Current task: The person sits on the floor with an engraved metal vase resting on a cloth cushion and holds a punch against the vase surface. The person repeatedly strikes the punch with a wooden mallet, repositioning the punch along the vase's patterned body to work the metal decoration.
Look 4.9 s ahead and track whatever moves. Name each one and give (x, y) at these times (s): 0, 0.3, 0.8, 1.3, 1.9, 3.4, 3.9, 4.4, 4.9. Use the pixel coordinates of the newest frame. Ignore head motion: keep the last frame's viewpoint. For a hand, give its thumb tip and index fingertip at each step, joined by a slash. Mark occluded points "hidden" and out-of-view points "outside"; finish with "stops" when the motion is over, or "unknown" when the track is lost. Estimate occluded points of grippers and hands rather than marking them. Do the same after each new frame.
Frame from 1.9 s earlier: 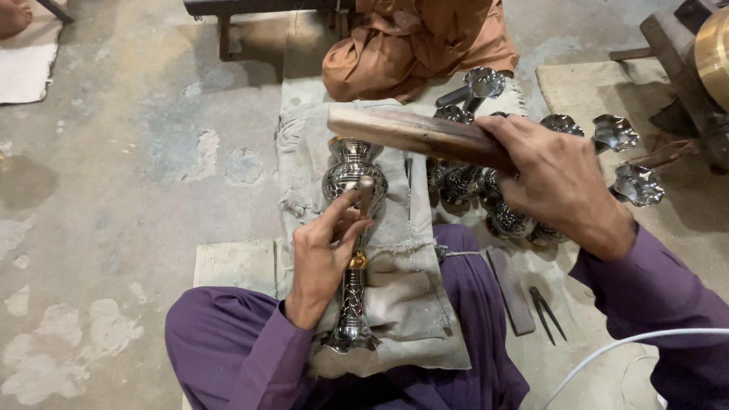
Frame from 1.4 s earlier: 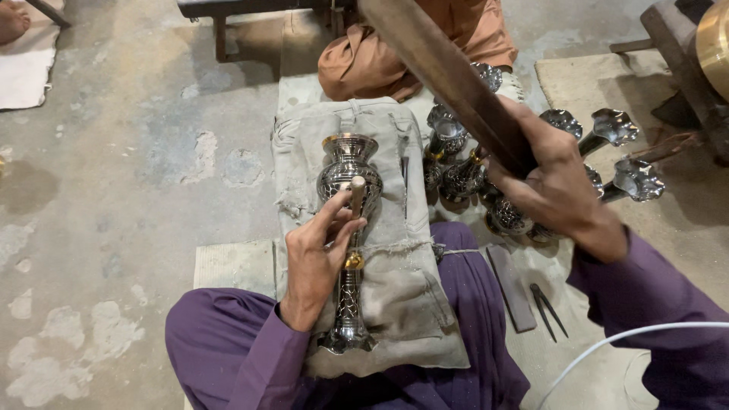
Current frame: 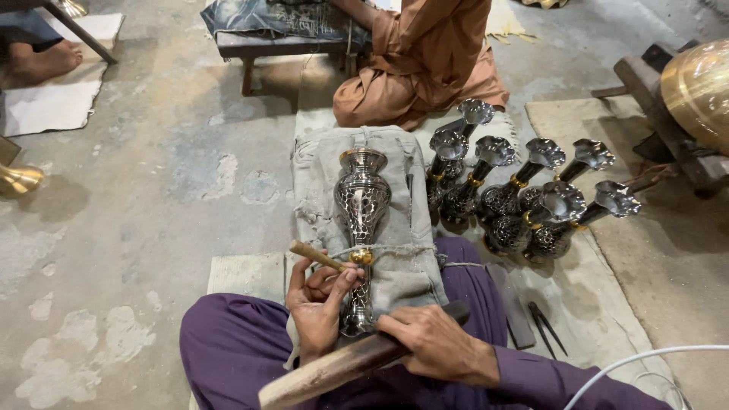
wooden mallet stick: (364, 356) (360, 365) (456, 270) (438, 207) (430, 157) (441, 165) (441, 169) (447, 173) (416, 135)
slim engraving punch: (325, 259) (314, 261) (316, 227) (351, 209) stops
left hand: (346, 274)/(325, 250) (334, 273)/(312, 252) (329, 248)/(312, 216) (361, 235)/(348, 201) (361, 234)/(349, 202) (361, 234)/(348, 203) (361, 235)/(347, 204) stops
right hand: (402, 354)/(386, 331) (374, 353)/(363, 344) (417, 310)/(429, 298) (454, 273)/(453, 245) (474, 185)/(452, 137) (458, 170)/(434, 143) (464, 184)/(429, 152) (474, 177)/(437, 152) (469, 176)/(438, 125)

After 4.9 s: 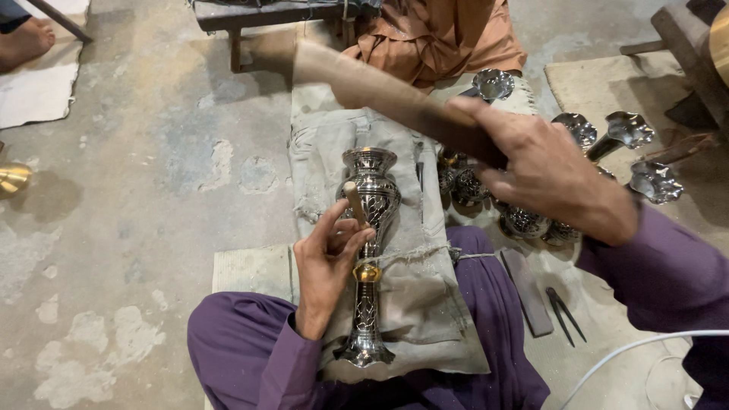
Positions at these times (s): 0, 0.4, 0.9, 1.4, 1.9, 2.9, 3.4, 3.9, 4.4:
wooden mallet stick: (427, 117) (470, 153) (446, 134) (431, 111) (456, 149) (456, 116) (437, 153) (445, 144) (448, 151)
slim engraving punch: (357, 206) (357, 208) (355, 205) (356, 206) (356, 206) (365, 202) (368, 200) stops
left hand: (367, 233)/(347, 200) (364, 233)/(349, 201) (365, 232)/(349, 200) (363, 232)/(345, 200) (363, 233)/(347, 199) (369, 220)/(358, 189) (370, 220)/(360, 187) stops
right hand: (488, 163)/(452, 105) (497, 151)/(451, 131) (497, 156)/(452, 127) (493, 152)/(460, 106) (492, 151)/(456, 122) (482, 195)/(483, 155) (500, 178)/(489, 130) (498, 159)/(475, 118) (494, 160)/(466, 127)

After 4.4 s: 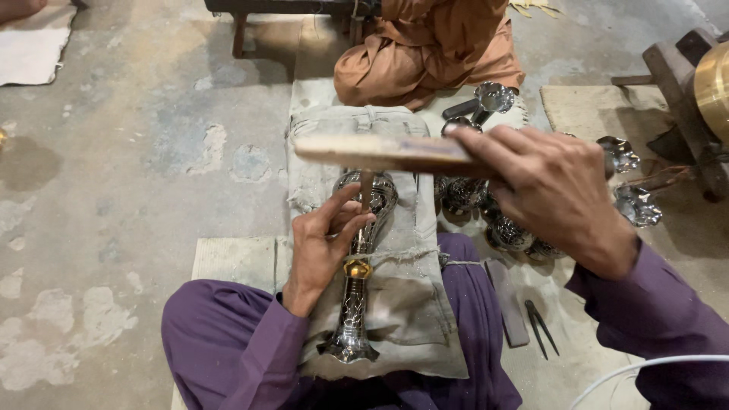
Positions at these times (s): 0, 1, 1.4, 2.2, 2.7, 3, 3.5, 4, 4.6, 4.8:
wooden mallet stick: (447, 157) (439, 114) (449, 161) (441, 158) (427, 131) (429, 153) (406, 91) (424, 135) (420, 128) (446, 152)
right hand: (489, 170)/(466, 135) (498, 153)/(484, 106) (495, 168)/(462, 138) (481, 163)/(455, 137) (472, 165)/(442, 118) (470, 158)/(439, 142) (468, 150)/(450, 106) (477, 139)/(451, 114) (486, 147)/(454, 108) (495, 156)/(453, 127)

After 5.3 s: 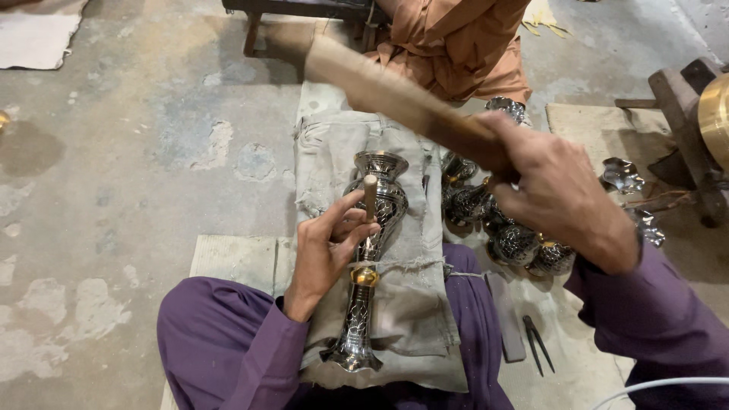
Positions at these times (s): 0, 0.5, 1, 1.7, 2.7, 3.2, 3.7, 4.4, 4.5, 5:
wooden mallet stick: (433, 117) (428, 137) (453, 165) (452, 179) (508, 322) (501, 308) (492, 266) (464, 195) (474, 194) (480, 178)
slim engraving punch: (370, 200) (367, 200) (366, 202) (366, 207) (192, 306) (236, 233) (348, 188) (381, 198) (385, 198) (390, 201)
left hand: (371, 228)/(362, 190) (369, 229)/(358, 190) (367, 229)/(360, 193) (364, 233)/(358, 196) (203, 296)/(202, 287) (251, 232)/(243, 217) (359, 218)/(341, 170) (379, 217)/(378, 179) (381, 216)/(382, 179) (382, 216)/(384, 182)
right hand: (502, 171)/(475, 125) (497, 158)/(469, 117) (492, 170)/(462, 140) (494, 188)/(465, 158) (418, 327)/(437, 322) (413, 321)/(433, 315) (414, 303)/(423, 292) (467, 263)/(488, 216) (467, 260)/(480, 221) (484, 245)/(504, 191)

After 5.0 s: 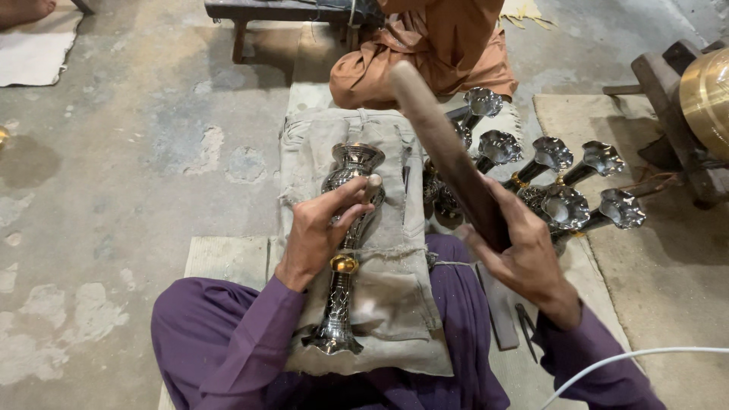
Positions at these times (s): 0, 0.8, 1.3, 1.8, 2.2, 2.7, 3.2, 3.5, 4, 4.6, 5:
wooden mallet stick: (458, 165) (431, 169) (439, 173) (449, 161) (431, 178) (455, 137) (439, 163) (443, 152) (429, 167) (443, 152) (428, 177)
right hand: (466, 231)/(481, 177) (474, 206)/(464, 158) (476, 201)/(462, 155) (492, 200)/(491, 151) (480, 196)/(471, 155) (486, 190)/(489, 138) (475, 185)/(473, 147) (476, 189)/(479, 145) (476, 183)/(469, 147) (478, 192)/(479, 150) (487, 197)/(474, 160)

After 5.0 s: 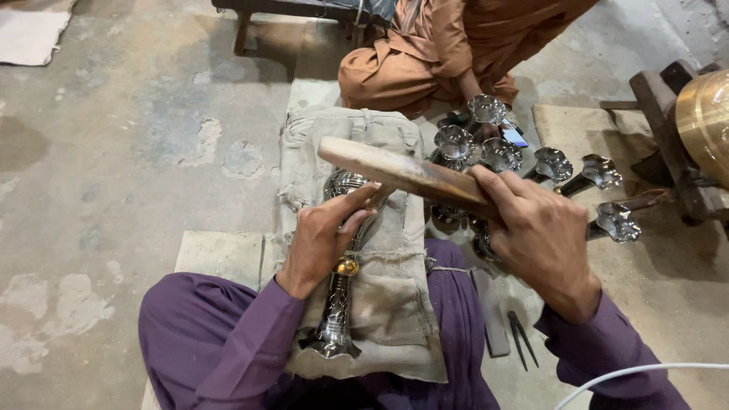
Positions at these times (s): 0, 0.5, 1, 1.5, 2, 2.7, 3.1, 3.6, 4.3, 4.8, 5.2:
wooden mallet stick: (431, 182) (456, 158) (465, 153) (459, 167) (445, 178) (445, 143) (423, 174) (441, 167) (425, 176) (440, 174) (421, 171)
slim engraving punch: (378, 197) (380, 199) (381, 197) (382, 197) (366, 188) (378, 196) (379, 195) (379, 193) (378, 197) (376, 194) (372, 195)
left hand: (370, 213)/(375, 181) (369, 215)/(377, 184) (370, 215)/(379, 181) (371, 217)/(380, 184) (363, 213)/(359, 174) (371, 217)/(374, 180) (372, 215)/(376, 180) (371, 216)/(375, 178) (371, 216)/(374, 181) (366, 216)/(368, 177) (368, 214)/(368, 179)
right hand: (489, 205)/(478, 167) (487, 202)/(488, 165) (489, 207)/(491, 170) (492, 214)/(488, 178) (486, 226)/(478, 180) (482, 211)/(486, 153) (485, 208)/(476, 156) (480, 204)/(472, 154) (489, 205)/(478, 160) (480, 202)/(470, 156) (488, 195)/(471, 151)

